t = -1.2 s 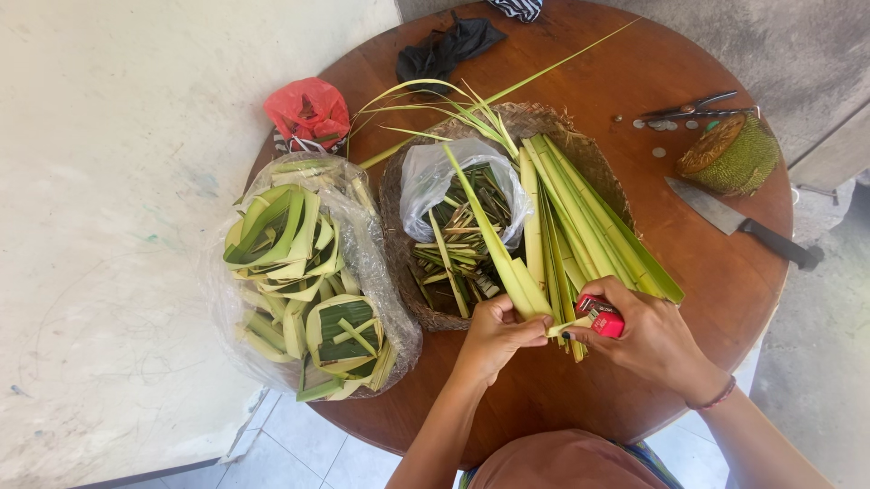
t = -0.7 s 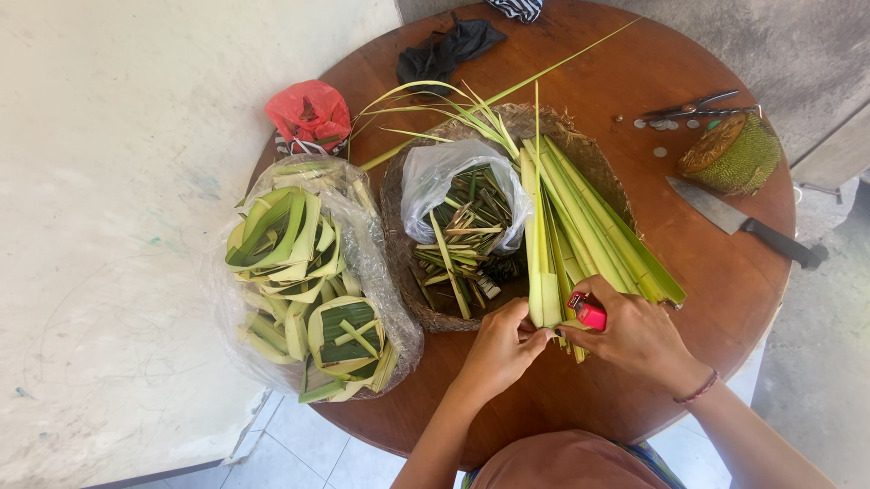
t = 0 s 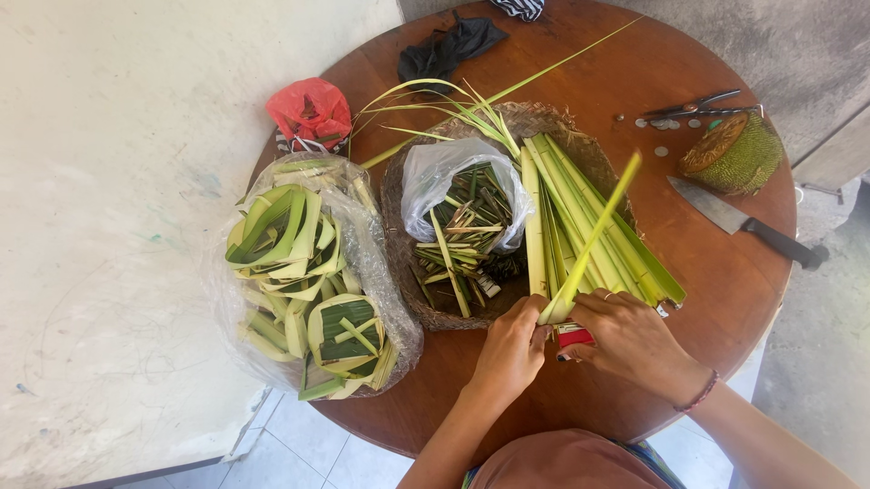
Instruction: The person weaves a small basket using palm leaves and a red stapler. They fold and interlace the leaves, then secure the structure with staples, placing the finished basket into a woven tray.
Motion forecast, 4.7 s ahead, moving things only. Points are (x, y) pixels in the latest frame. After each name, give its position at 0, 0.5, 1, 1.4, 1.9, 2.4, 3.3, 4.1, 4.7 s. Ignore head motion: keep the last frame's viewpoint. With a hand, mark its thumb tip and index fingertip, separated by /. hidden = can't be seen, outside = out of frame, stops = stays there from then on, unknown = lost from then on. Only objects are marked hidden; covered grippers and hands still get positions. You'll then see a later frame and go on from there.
red stapler: (574, 337) (585, 301) (592, 300) (602, 295) (582, 308) (580, 304) (570, 325) (584, 290) (589, 285)
folded pale green palm leaf strip: (565, 296) (536, 300) (540, 305) (541, 313) (524, 296) (543, 292) (558, 292) (547, 294) (541, 277)
left hand: (547, 325)/(546, 314) (550, 323)/(535, 295) (534, 300)/(538, 290) (529, 303)/(539, 307) (543, 309)/(536, 301) (547, 330)/(546, 315) (549, 325)/(540, 318) (541, 301)/(528, 283) (531, 301)/(540, 307)
right hand: (569, 360)/(565, 318) (577, 314)/(571, 273) (572, 313)/(579, 286) (567, 319)/(589, 273) (558, 324)/(572, 287) (556, 328)/(572, 288) (598, 335)/(578, 311) (566, 311)/(575, 291) (560, 312)/(581, 265)

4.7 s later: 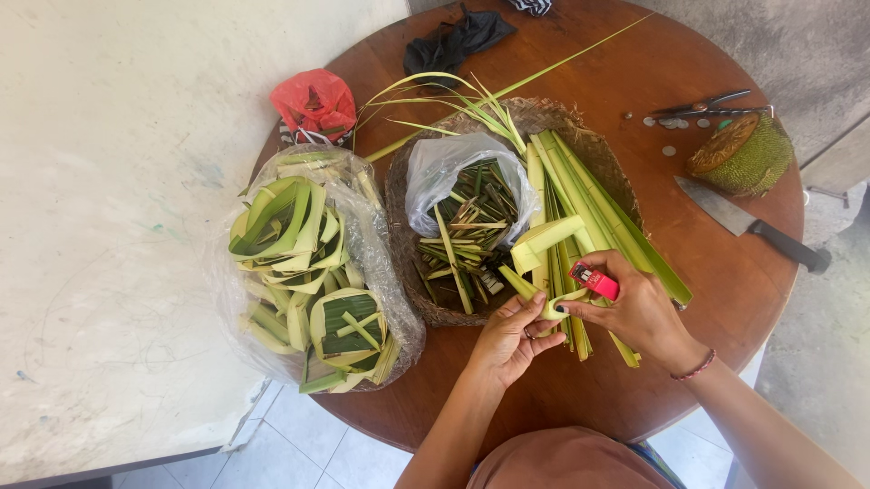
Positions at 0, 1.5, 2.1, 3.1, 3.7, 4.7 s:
red stapler: (595, 281) (570, 312) (590, 277) (623, 274) (603, 274) (567, 291)
folded pale green palm leaf strip: (546, 272) (576, 273) (536, 275) (560, 327) (564, 326) (564, 334)
left hand: (536, 297)/(544, 302) (543, 310)/(546, 296) (536, 303)/(532, 296) (534, 296)/(531, 269) (535, 292)/(537, 279) (542, 293)/(548, 275)
right hand: (565, 308)/(587, 261) (565, 326)/(569, 301) (592, 265)/(585, 267) (591, 296)/(590, 270) (584, 290)/(588, 262) (565, 300)/(565, 276)

